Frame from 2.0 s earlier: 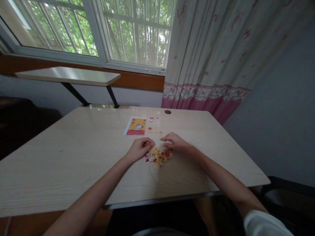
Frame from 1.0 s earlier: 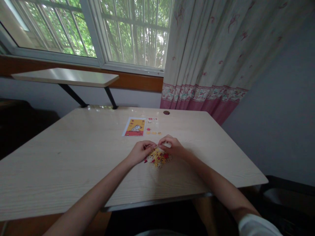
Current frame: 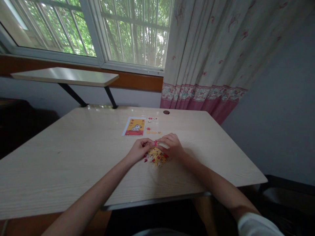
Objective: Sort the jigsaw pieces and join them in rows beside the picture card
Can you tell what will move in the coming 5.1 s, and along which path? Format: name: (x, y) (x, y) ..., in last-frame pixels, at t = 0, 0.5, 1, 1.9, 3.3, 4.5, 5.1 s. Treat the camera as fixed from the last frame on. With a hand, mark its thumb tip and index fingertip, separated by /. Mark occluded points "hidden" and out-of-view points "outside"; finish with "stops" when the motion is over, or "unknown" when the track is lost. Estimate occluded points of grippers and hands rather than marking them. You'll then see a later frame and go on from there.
red jigsaw piece: (156, 143) (163, 136) (154, 127) stops
left hand: (155, 144)/(154, 146) (152, 144)/(154, 145) (153, 144)/(153, 146) (153, 144)/(153, 146) (158, 152)/(158, 154) (156, 146)/(155, 148) (156, 146)/(156, 148)
right hand: (157, 147)/(158, 142) (164, 139)/(164, 134) (154, 129)/(155, 127) (161, 129)/(159, 129) (158, 147)/(157, 143) (168, 136)/(168, 131) (166, 134)/(166, 132)

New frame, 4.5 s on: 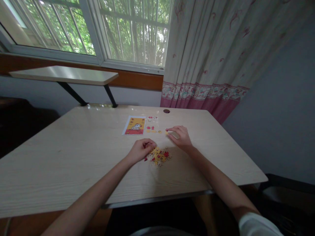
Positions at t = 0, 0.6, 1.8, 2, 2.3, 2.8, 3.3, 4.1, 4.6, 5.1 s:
yellow jigsaw piece: hidden hidden hidden hidden hidden (158, 147) (157, 143) (170, 128) (168, 128) (168, 132)
right hand: (168, 134)/(168, 130) (167, 133)/(166, 131) (167, 148)/(166, 146) (166, 145)/(166, 146) (162, 146)/(160, 146) (161, 146)/(158, 147) (159, 149)/(158, 143) (172, 131)/(171, 127) (170, 131)/(170, 127) (170, 133)/(170, 130)

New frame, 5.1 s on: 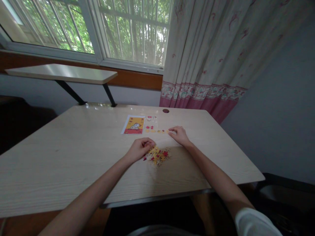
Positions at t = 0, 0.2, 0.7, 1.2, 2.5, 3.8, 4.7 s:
yellow jigsaw piece: hidden hidden hidden hidden (156, 146) (172, 126) (170, 131)
right hand: (169, 132)/(169, 130) (168, 133)/(167, 132) (167, 132)/(167, 131) (169, 150)/(167, 149) (157, 149)/(156, 145) (174, 129)/(173, 126) (172, 131)/(172, 130)

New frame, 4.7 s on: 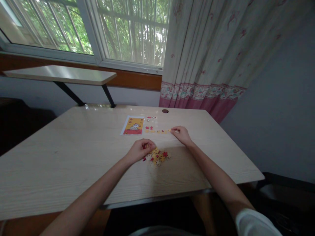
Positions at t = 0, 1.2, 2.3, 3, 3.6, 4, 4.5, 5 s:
yellow jigsaw piece: hidden hidden (156, 145) (155, 143) (172, 126) (172, 126) (173, 131) (173, 132)
left hand: (156, 146)/(155, 148) (155, 146)/(154, 148) (157, 146)/(158, 143) (156, 145)/(154, 145) (156, 147)/(155, 149) stops
right hand: (171, 131)/(171, 130) (170, 158)/(167, 153) (158, 147)/(157, 145) (158, 145)/(158, 145) (176, 128)/(174, 128) (175, 128)/(174, 127) (176, 131)/(175, 131) (176, 132)/(175, 133)

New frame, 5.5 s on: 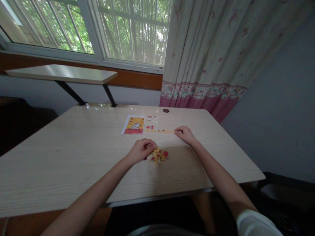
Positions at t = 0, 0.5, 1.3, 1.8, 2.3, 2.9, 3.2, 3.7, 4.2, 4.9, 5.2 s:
red jigsaw piece: (166, 153) (166, 153) (165, 153) (159, 147) (156, 145) (173, 122) (172, 124) (160, 127) (156, 127) stops
right hand: (176, 132)/(175, 131) (172, 136)/(171, 134) (164, 156)/(162, 153) (160, 147)/(159, 145) (158, 148)/(157, 144) (174, 125)/(174, 121) (173, 127)/(173, 123) (160, 128)/(161, 126) (158, 128)/(158, 126) (162, 141)/(160, 142) (161, 145)/(160, 145)

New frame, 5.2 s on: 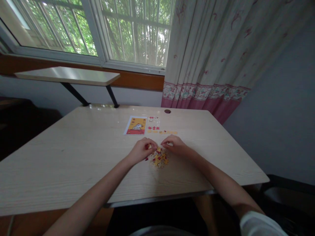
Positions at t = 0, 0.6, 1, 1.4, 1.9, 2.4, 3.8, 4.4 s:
yellow and white jigsaw piece: (159, 146) (157, 142) (158, 144) (159, 142) (159, 142) (178, 123) (157, 120) (157, 121)
right hand: (163, 146)/(162, 146) (159, 146)/(158, 142) (160, 145)/(160, 144) (162, 142)/(162, 142) (162, 143)/(162, 143) (182, 124)/(181, 124) (158, 121)/(159, 121) (160, 121)/(159, 121)

